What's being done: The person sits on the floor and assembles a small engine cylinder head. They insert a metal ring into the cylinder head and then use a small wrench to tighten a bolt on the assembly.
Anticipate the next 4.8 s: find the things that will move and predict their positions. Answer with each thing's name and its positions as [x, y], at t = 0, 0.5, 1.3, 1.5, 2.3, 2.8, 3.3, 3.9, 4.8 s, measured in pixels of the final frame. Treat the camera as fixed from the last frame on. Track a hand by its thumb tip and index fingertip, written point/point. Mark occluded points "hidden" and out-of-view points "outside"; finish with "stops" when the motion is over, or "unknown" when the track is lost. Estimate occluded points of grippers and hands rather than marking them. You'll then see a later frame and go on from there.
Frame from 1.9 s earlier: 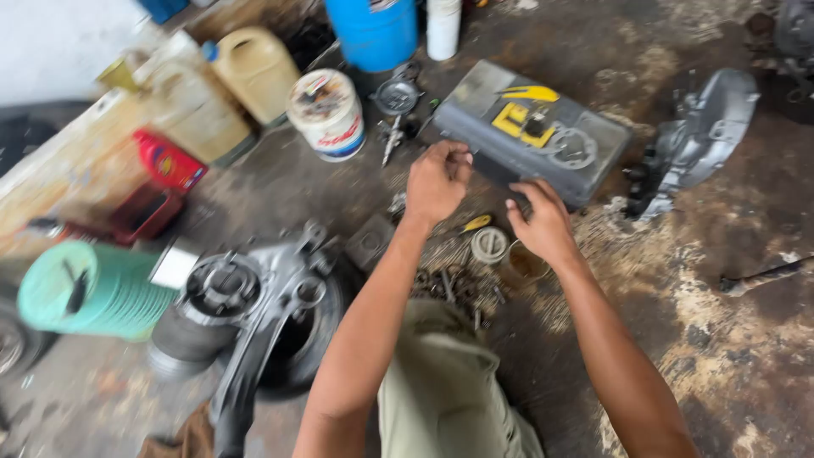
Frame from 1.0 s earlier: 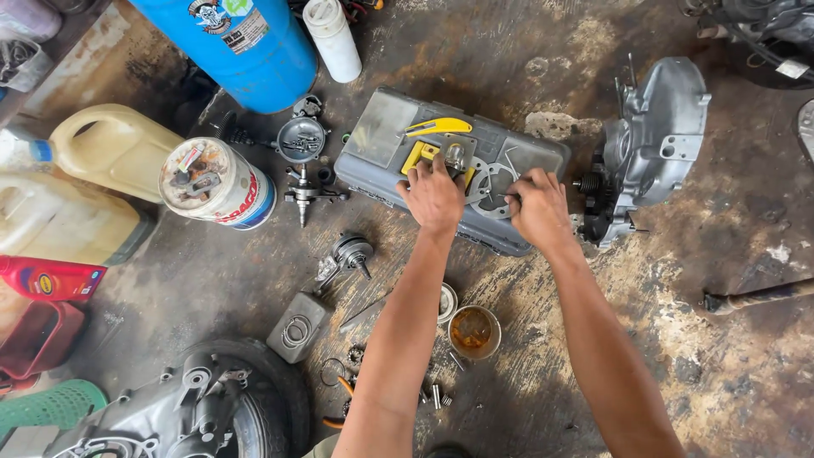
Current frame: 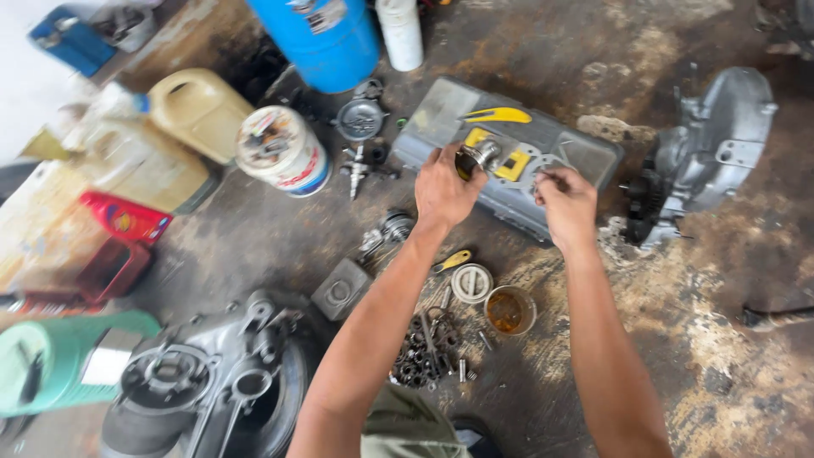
metal intake elbow with square flange: [481, 155] [261, 289] [33, 398] [37, 393] outside outside outside [168, 451] [175, 446]
engine crankcase with finned cylinder: [203, 382] [203, 382] [243, 362] [236, 358] [237, 389] [255, 393] [263, 389] stops
left hand: [478, 173]/[462, 148] [280, 293]/[250, 268] [81, 378]/[54, 366] [80, 377]/[58, 364] [33, 425]/[0, 408] outside outside outside/[142, 455] outside/[154, 428]
right hand: [541, 178]/[540, 175] [363, 224]/[368, 249] [227, 304]/[226, 287] [224, 297]/[221, 292] [273, 355]/[272, 346] [289, 371]/[294, 367] [301, 380]/[313, 368] [248, 361]/[259, 354] [246, 369]/[258, 360]

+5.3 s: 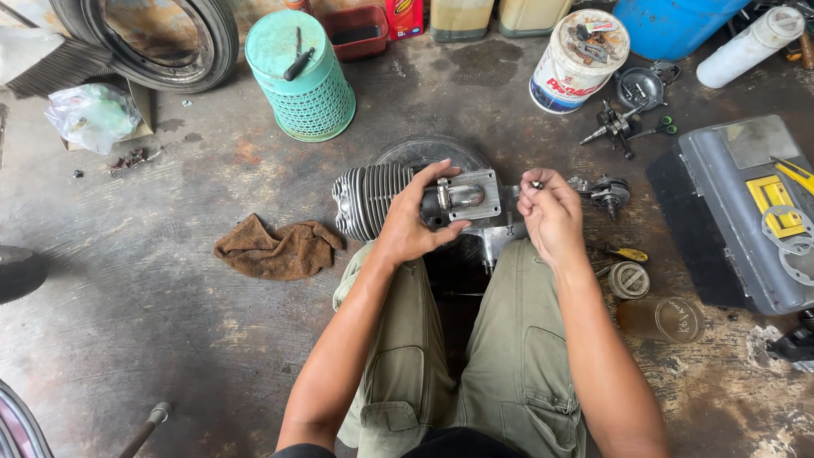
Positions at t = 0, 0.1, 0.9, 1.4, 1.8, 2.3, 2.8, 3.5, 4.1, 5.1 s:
small steel bolt: [535, 184] [533, 187] [531, 171] [496, 167] [485, 171] stops
left hand: [467, 226]/[448, 161] [467, 226]/[448, 162] [468, 223]/[437, 158] [466, 223]/[434, 160] [465, 222]/[432, 158] stops
right hand: [526, 187]/[528, 173] [531, 184]/[528, 170] [540, 174]/[532, 160] [494, 174]/[504, 165] [492, 173]/[488, 174] [495, 174]/[487, 167] [491, 177]/[481, 167] [495, 178]/[483, 164] [491, 176]/[485, 165] [489, 174]/[485, 166]

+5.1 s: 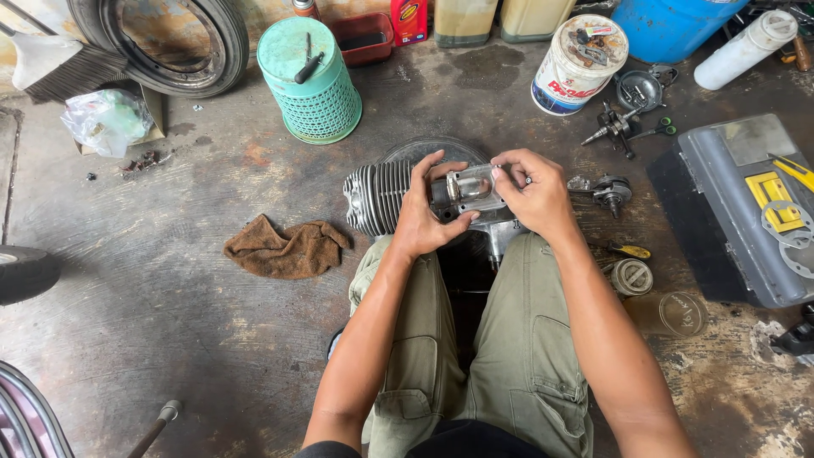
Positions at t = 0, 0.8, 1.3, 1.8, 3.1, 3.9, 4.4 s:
small steel bolt: hidden hidden [488, 203] [463, 207] [465, 204] [465, 201] [469, 198]
right hand: [495, 173]/[492, 165] [541, 180]/[536, 172] [481, 209]/[488, 197] [466, 208]/[467, 209] [461, 207]/[470, 204] [463, 202]/[471, 202] [464, 199]/[474, 200]

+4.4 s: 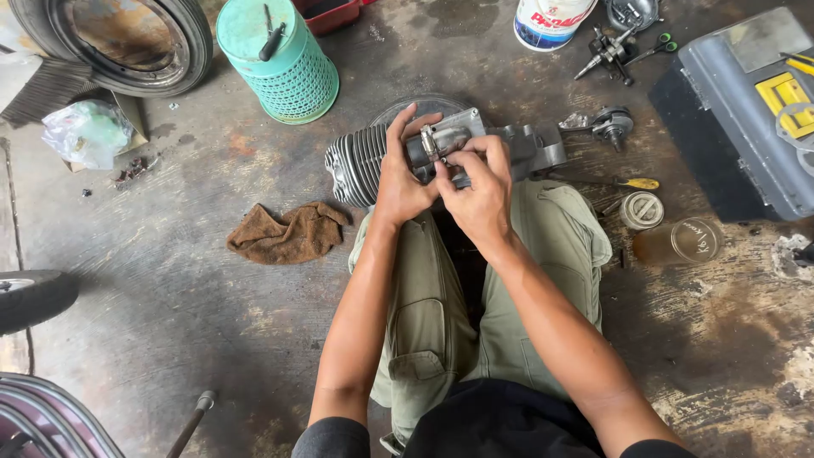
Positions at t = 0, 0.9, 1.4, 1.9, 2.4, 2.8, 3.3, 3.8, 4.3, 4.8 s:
metal intake elbow with square flange: [450, 137] [448, 143] [451, 146] [455, 144] [469, 147] stops
left hand: [450, 167]/[412, 106] [444, 175]/[412, 107] [444, 179]/[414, 109] [447, 181]/[421, 108] [482, 171]/[436, 116] [654, 193]/[676, 182] [636, 210]/[639, 205] [664, 197]/[662, 195] outside outside
right hand: [439, 162]/[448, 161] [438, 170]/[449, 168] [441, 173]/[450, 172] [442, 175]/[458, 170] [515, 179]/[517, 172] [668, 267]/[662, 256] [670, 284]/[668, 276] [720, 240]/[724, 234] [783, 203]/[765, 205] [811, 222]/outside

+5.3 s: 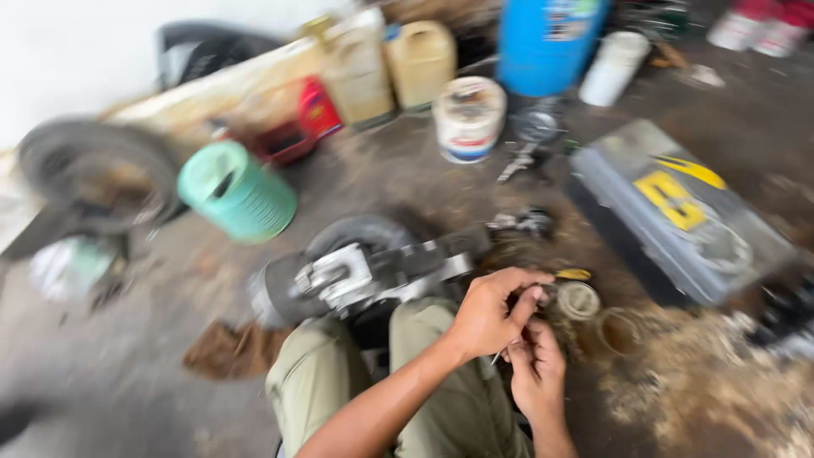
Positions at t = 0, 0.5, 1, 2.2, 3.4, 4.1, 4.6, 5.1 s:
metal intake elbow with square flange: [338, 276] [338, 276] [356, 273] [347, 273] stops
small metal T-handle wrench: [500, 352] [436, 289] [351, 277] [323, 283] [327, 289] [325, 280] [325, 281] [322, 293]
left hand: [532, 296]/[547, 280] [347, 326]/[281, 260] [367, 306]/[309, 244] [360, 302]/[309, 243] [364, 303]/[316, 243] stops
right hand: [513, 340]/[511, 321] [429, 299]/[425, 289] [349, 284]/[348, 273] [318, 292]/[319, 290] [320, 292]/[314, 279] [330, 283]/[318, 254] [313, 281]/[322, 275] [326, 303]/[313, 285]

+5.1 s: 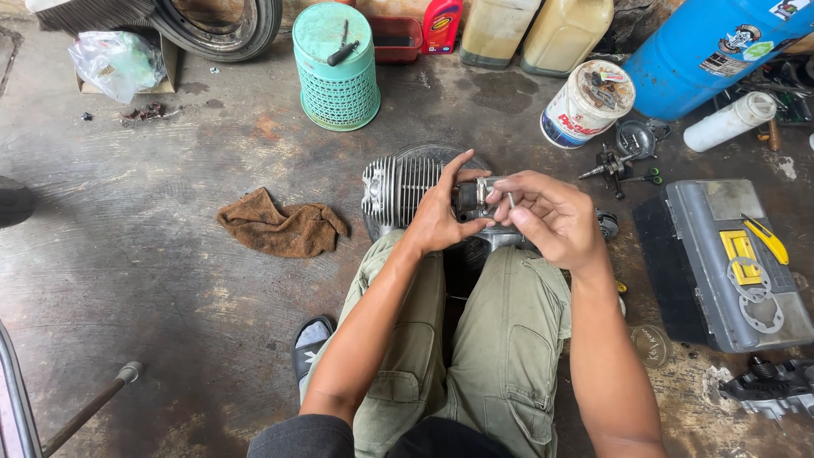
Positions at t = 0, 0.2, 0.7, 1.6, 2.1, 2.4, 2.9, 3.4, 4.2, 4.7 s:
small metal T-handle wrench: [511, 200] [507, 198] [506, 190] [498, 208] [513, 189] [515, 207] [507, 205] [493, 188] [510, 205] hidden
right hand: [515, 211]/[502, 189] [493, 201]/[504, 195] [504, 202]/[501, 179] [485, 218]/[497, 204] [501, 198]/[506, 176] [485, 194]/[525, 225] [493, 221]/[499, 195] [491, 190]/[477, 179] [518, 211]/[500, 196] [499, 166]/[490, 130]

